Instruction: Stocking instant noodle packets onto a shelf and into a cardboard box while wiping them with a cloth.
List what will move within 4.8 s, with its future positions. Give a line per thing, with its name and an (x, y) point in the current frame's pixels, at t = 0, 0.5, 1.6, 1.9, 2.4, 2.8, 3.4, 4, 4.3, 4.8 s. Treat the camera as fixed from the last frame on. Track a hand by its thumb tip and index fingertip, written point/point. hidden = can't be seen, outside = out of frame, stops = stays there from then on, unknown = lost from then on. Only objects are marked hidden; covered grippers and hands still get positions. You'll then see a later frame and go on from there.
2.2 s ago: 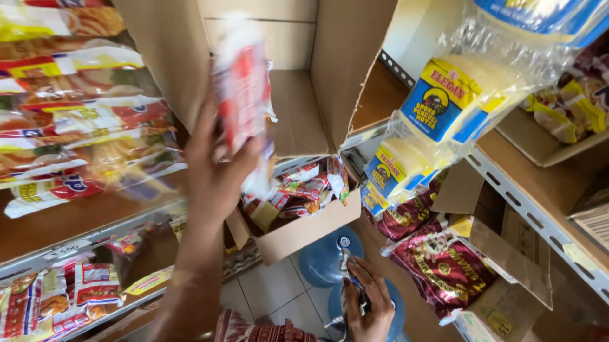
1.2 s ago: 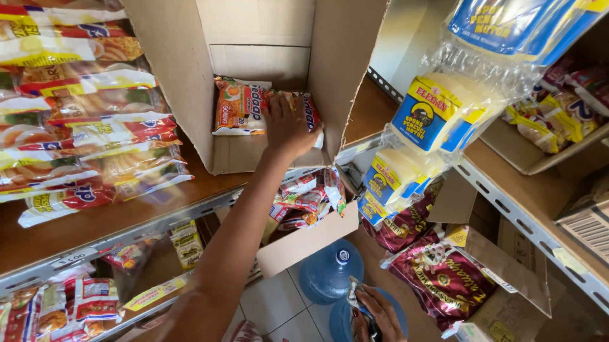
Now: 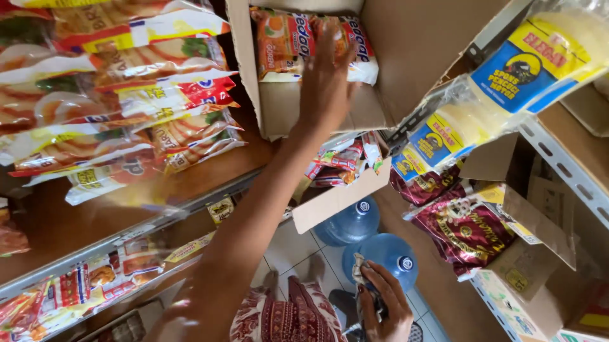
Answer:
orange and white Mie Sedaap noodle packet: hidden (308, 174) (332, 230) (340, 220) (351, 208) (346, 197) (322, 198) (358, 243) (348, 231) (355, 229)
grey patterned wiping cloth: (367, 285) (358, 264) (355, 254) (356, 246) (358, 237) (399, 243) (374, 248) (425, 274) (416, 252) (413, 242)
left hand: (354, 80)/(355, 43) (305, 185)/(299, 164) (316, 237)/(316, 204) (319, 221)/(329, 211) (317, 209)/(344, 199) (305, 203)/(339, 189) (304, 215)/(321, 186) (309, 224)/(312, 189) (293, 221)/(302, 207) (302, 213)/(322, 203)
right hand: (364, 288)/(368, 268) (355, 265)/(356, 244) (345, 252)/(339, 238) (345, 246)/(340, 228) (347, 240)/(349, 219) (398, 256)/(406, 238) (335, 259)/(368, 235) (419, 244)/(421, 232) (413, 220)/(413, 205) (416, 212)/(420, 195)

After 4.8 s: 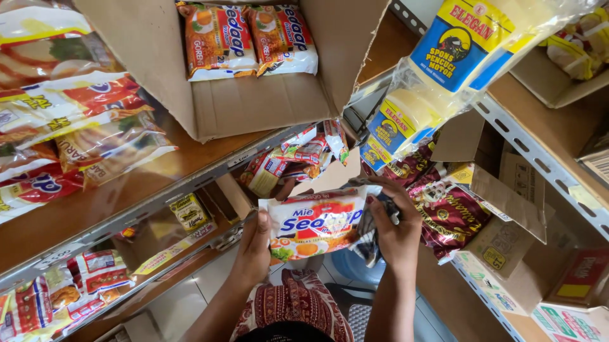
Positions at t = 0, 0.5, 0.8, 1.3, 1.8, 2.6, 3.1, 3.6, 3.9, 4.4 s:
orange and white Mie Sedaap noodle packet: (316, 224) (306, 202) (302, 208) (306, 202) (317, 215) (316, 214) (309, 230) (317, 227) (314, 236) (338, 225)
grey patterned wiping cloth: (373, 231) (309, 251) (338, 212) (351, 219) (343, 210) (313, 257) (330, 218) (370, 225) (377, 254) (392, 259)
left hand: (260, 213)/(284, 202) (260, 204)/(286, 177) (255, 208)/(280, 181) (253, 210)/(279, 191) (284, 224)/(312, 205) (262, 219)/(296, 195) (273, 227)/(305, 208) (260, 218)/(297, 200) (252, 209)/(286, 196) (261, 204)/(287, 187)
right hand: (373, 200)/(375, 184) (300, 255)/(294, 234) (329, 231)/(327, 213) (353, 225)/(350, 204) (348, 206)/(347, 184) (300, 269)/(295, 250) (330, 234)/(324, 209) (376, 201)/(374, 181) (375, 219)/(368, 205) (382, 229)/(381, 220)

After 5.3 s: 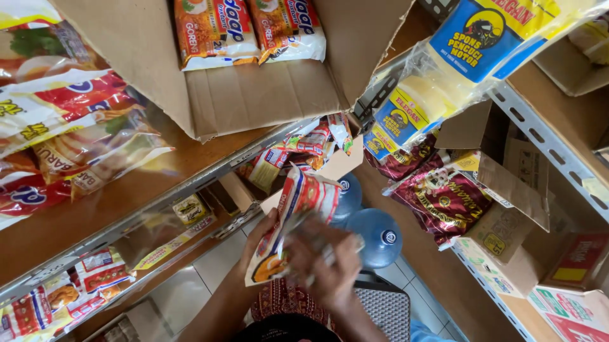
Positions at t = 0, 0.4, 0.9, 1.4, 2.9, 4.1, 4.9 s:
orange and white Mie Sedaap noodle packet: (293, 223) (299, 241) (312, 219) (320, 219) outside (203, 15) (203, 15)
grey patterned wiping cloth: (322, 249) (345, 210) (328, 274) (349, 281) (338, 244) (353, 240) (360, 246)
left hand: (266, 220)/(292, 218) (287, 227)/(313, 210) (311, 234)/(301, 184) (291, 229)/(311, 211) (258, 29)/outside (325, 91)/(319, 59) (292, 127)/(283, 112)
right hand: (297, 248)/(297, 238) (340, 211)/(340, 193) (312, 266)/(330, 225) (356, 252)/(360, 225) (340, 258)/(334, 242) (358, 248)/(353, 229) (358, 254)/(360, 233)

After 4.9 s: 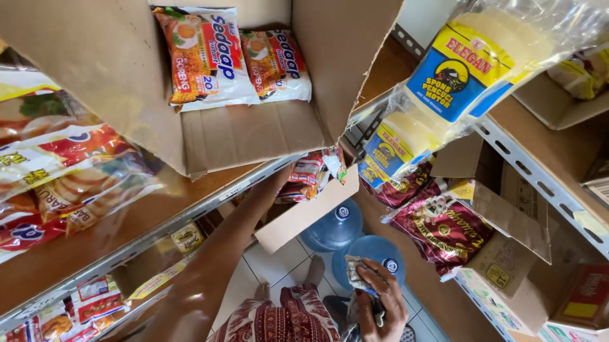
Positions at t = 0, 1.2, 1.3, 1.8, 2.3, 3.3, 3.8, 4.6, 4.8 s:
orange and white Mie Sedaap noodle packet: hidden (305, 236) (303, 252) (300, 253) (300, 241) (324, 262) (298, 261) (299, 275) (290, 265)
grey patterned wiping cloth: (363, 283) (325, 271) (340, 247) (320, 263) (347, 260) (374, 297) (319, 299) (340, 246) (324, 264)
left hand: (300, 155)/(292, 140) (274, 250)/(279, 226) (274, 252)/(285, 229) (275, 252)/(293, 228) (264, 241)/(292, 228) (278, 239)/(299, 238) (276, 233)/(312, 243) (286, 250)/(313, 258) (270, 248)/(302, 246)
right hand: (361, 291)/(363, 269) (317, 270)/(307, 249) (335, 255)/(332, 233) (309, 276)/(297, 249) (338, 277)/(332, 257) (364, 265)/(365, 258) (292, 315)/(285, 302) (322, 256)/(319, 239) (315, 274)/(313, 250)

